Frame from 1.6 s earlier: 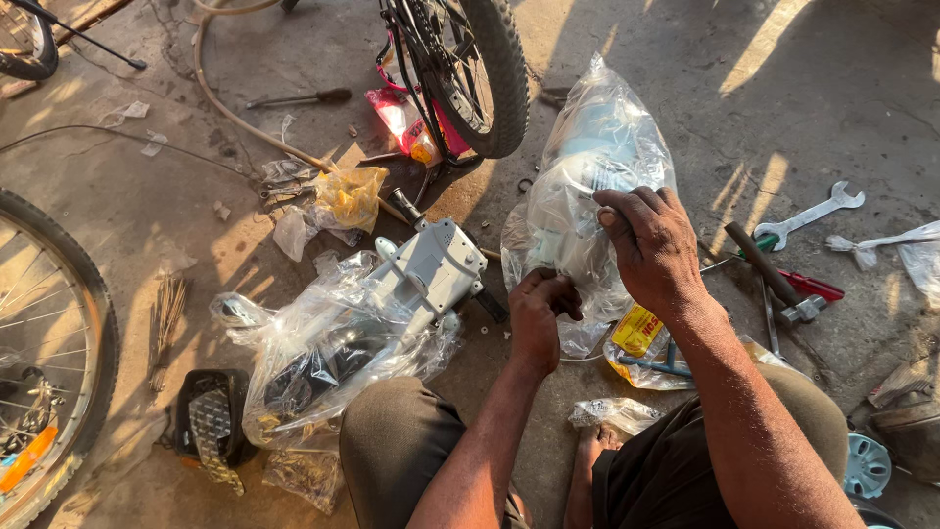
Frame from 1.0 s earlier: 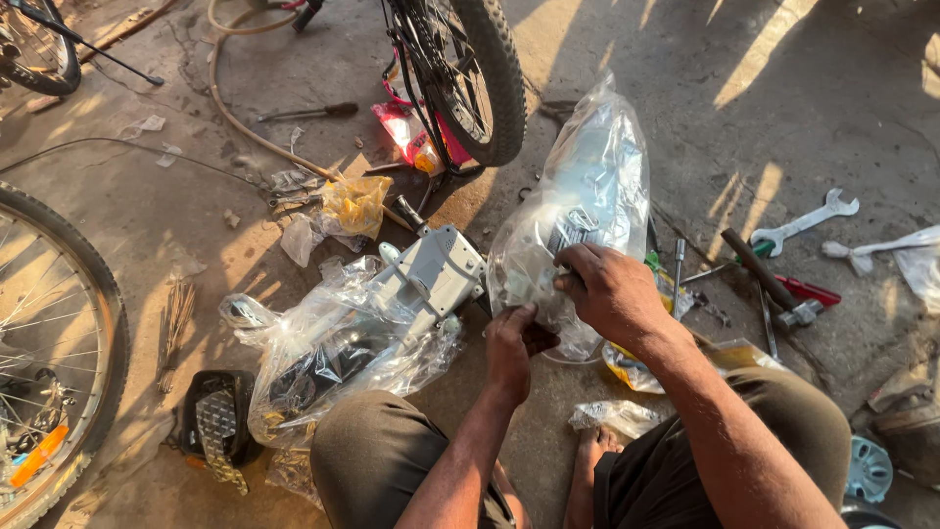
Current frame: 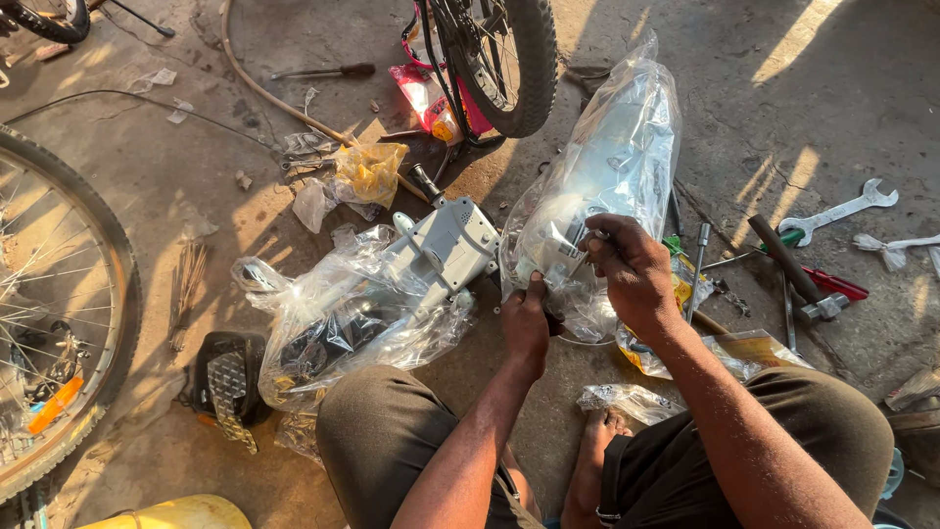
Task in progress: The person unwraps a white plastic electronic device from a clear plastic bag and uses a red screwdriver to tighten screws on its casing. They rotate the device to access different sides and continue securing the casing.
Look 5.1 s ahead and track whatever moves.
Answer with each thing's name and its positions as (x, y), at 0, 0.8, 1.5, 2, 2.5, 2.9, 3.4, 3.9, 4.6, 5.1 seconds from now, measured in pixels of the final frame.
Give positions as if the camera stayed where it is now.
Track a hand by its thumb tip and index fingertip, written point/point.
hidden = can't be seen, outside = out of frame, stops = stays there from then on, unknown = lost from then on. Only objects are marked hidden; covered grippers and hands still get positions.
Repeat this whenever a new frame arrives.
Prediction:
white plastic device in clear bag: (599, 191) (606, 191) (606, 190) (605, 186) (615, 205) (630, 189) (613, 195) (611, 183) (624, 191) (626, 197)
long thin metal bolt: (596, 235) hidden hidden hidden (594, 283) (571, 260) hidden hidden hidden (631, 230)
left hand: (534, 275)/(550, 294) (542, 277)/(557, 289) (547, 279)/(561, 291) (547, 280)/(560, 291) (583, 309)/(535, 285) (561, 293)/(549, 276) (526, 281)/(527, 286) (410, 305)/(406, 304) (533, 274)/(552, 288) (553, 284)/(568, 300)
right hand: (592, 244)/(586, 227) (573, 264)/(570, 246) (576, 260)/(588, 253) (574, 259)/(589, 257) (593, 298)/(598, 278) (569, 267)/(572, 255) (565, 258)/(573, 247) (554, 254)/(562, 243) (580, 246)/(583, 231) (644, 210)/(649, 194)

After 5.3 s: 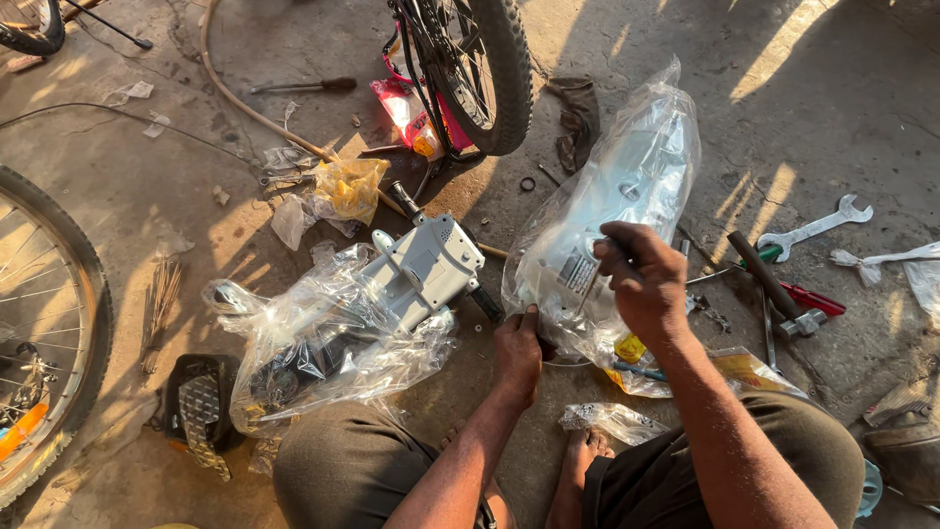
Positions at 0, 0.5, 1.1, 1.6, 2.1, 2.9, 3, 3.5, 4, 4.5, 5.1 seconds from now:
white plastic device in clear bag: (609, 213) (582, 207) (593, 207) (599, 214) (596, 212) (593, 208) (593, 210) stops
left hand: (530, 305)/(547, 317) (528, 305)/(510, 304) (514, 300)/(511, 306) (519, 300)/(516, 319) (517, 302)/(514, 321) (511, 300)/(512, 319) (511, 300)/(513, 319) (517, 304)/(518, 320) (527, 312)/(525, 327) (529, 314)/(520, 328) (521, 302)/(515, 318)
right hand: (601, 249)/(602, 232) (535, 313)/(538, 291) (538, 324)/(534, 298) (554, 330)/(554, 321) (534, 333)/(532, 317) (534, 332)/(538, 323) (533, 336)/(534, 326) (541, 341)/(543, 331) (533, 339)/(542, 324) (543, 338)/(546, 328) (541, 342)/(542, 318)

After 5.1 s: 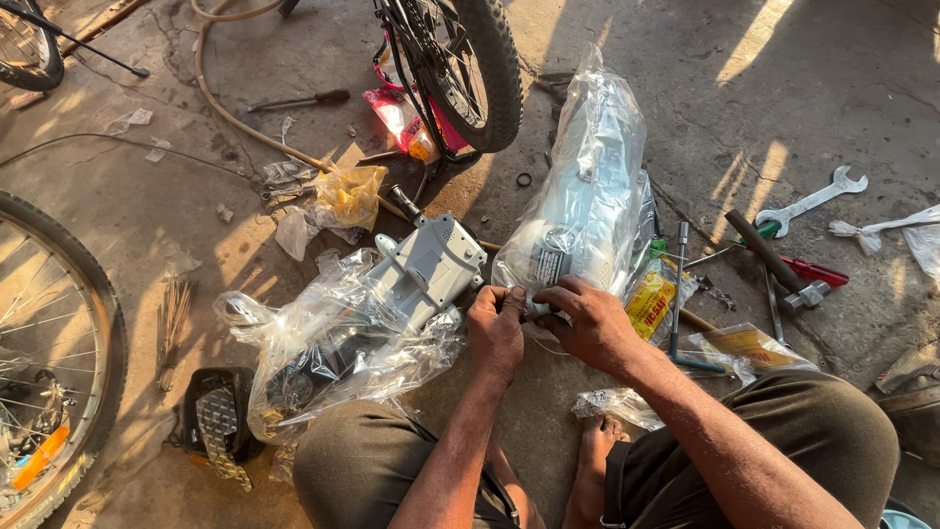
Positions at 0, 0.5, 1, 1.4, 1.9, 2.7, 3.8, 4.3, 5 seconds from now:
white plastic device in clear bag: (579, 191) (579, 195) (575, 193) (560, 207) (562, 204) (566, 197) (565, 198) (583, 197) (587, 196)
left hand: (521, 286)/(516, 303) (513, 285)/(513, 300) (521, 294)/(512, 308) (531, 330)/(509, 318) (547, 321)/(507, 295) (561, 326)/(524, 298) (556, 322)/(523, 306) (563, 337)/(533, 315) (572, 334)/(543, 307)
right hand: (543, 323)/(542, 300) (548, 321)/(531, 305) (548, 324)/(540, 311) (568, 300)/(550, 282) (574, 279)/(561, 267) (552, 272)/(547, 259) (539, 286)/(534, 274) (530, 292)/(528, 276) (571, 276)/(574, 247)

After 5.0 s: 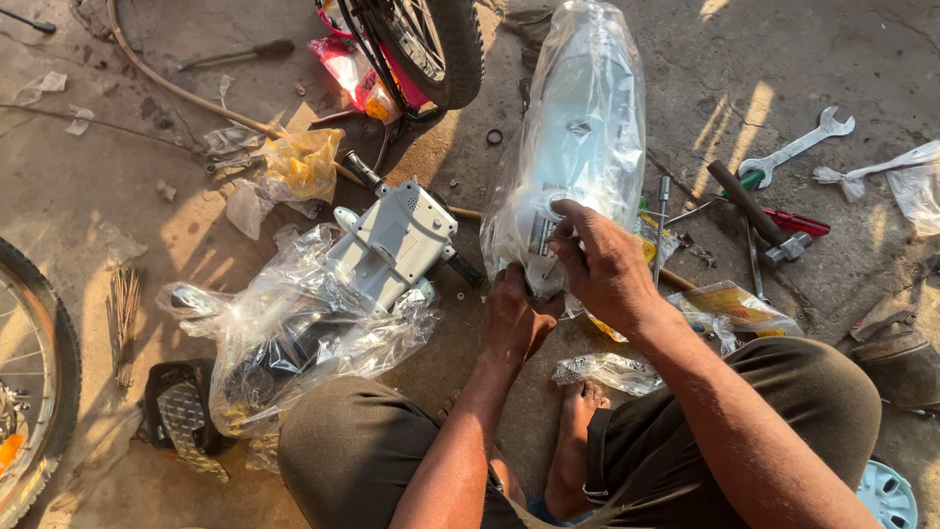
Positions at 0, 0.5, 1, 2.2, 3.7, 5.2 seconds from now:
white plastic device in clear bag: (573, 150) (572, 154) (582, 149) (557, 161) (552, 146) (547, 154)
long thin metal bolt: hidden (560, 266) (564, 267) hidden (439, 333) (439, 333)
left hand: (560, 300)/(529, 274) (567, 301)/(528, 271) (567, 297)/(536, 267) (529, 279)/(485, 245) (525, 261)/(487, 248) (539, 261)/(496, 243)
right hand: (559, 243)/(561, 211) (560, 256)/(565, 244) (563, 252)/(573, 243) (526, 349)/(519, 346) (524, 273)/(487, 245) (527, 256)/(513, 243)

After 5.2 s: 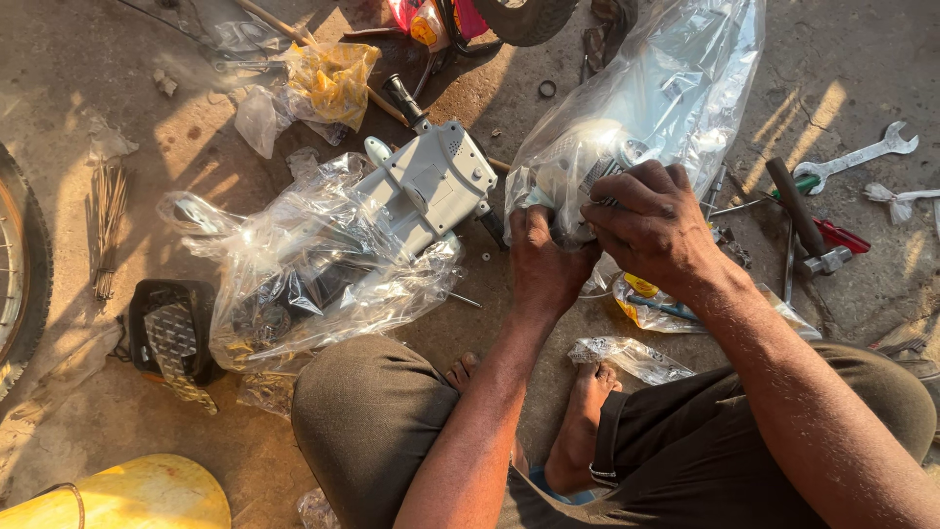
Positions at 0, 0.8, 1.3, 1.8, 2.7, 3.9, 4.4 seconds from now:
left hand: (602, 238)/(557, 211) (599, 242)/(561, 214) (604, 245)/(570, 222) (618, 245)/(576, 219) (621, 245)/(576, 220) (625, 254)/(579, 221) (624, 240)/(578, 218)
right hand: (598, 232)/(588, 215) (596, 244)/(587, 225) (607, 255)/(598, 230) (618, 240)/(614, 232) (613, 245)/(605, 219) (621, 234)/(607, 220) (622, 238)/(611, 219)

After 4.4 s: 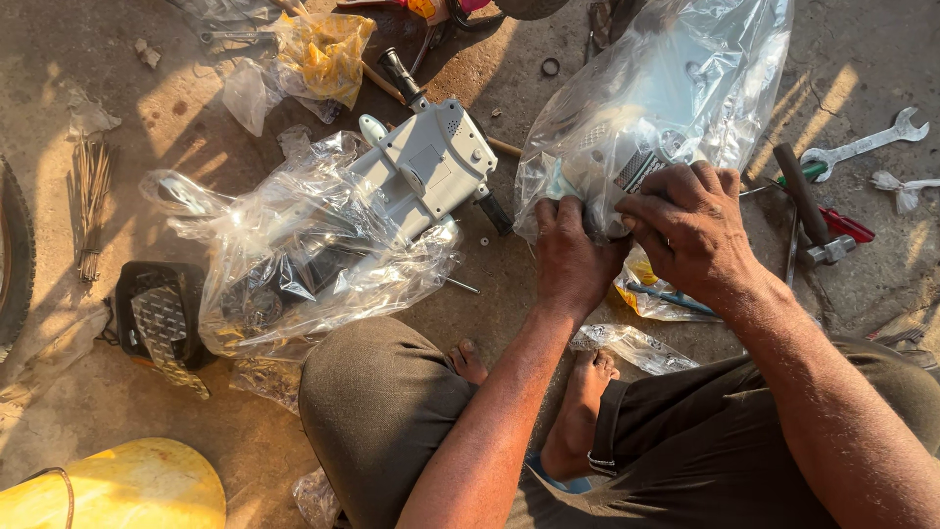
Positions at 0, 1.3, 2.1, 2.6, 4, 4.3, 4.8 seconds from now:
white plastic device in clear bag: (661, 110) (667, 99) (692, 108) (714, 121) (662, 101) (732, 171) (763, 148)
left hand: (632, 231)/(584, 208) (618, 223)/(579, 208) (613, 206)/(595, 181) (655, 226)/(592, 179) (565, 170)/(538, 146) (569, 207)/(566, 179) (670, 281)/(625, 244)
right hand: (631, 229)/(620, 209) (625, 245)/(614, 207) (693, 226)/(687, 209) (765, 216)/(779, 219) (647, 206)/(662, 223) (878, 143)/(874, 169) (839, 123)/(828, 142)

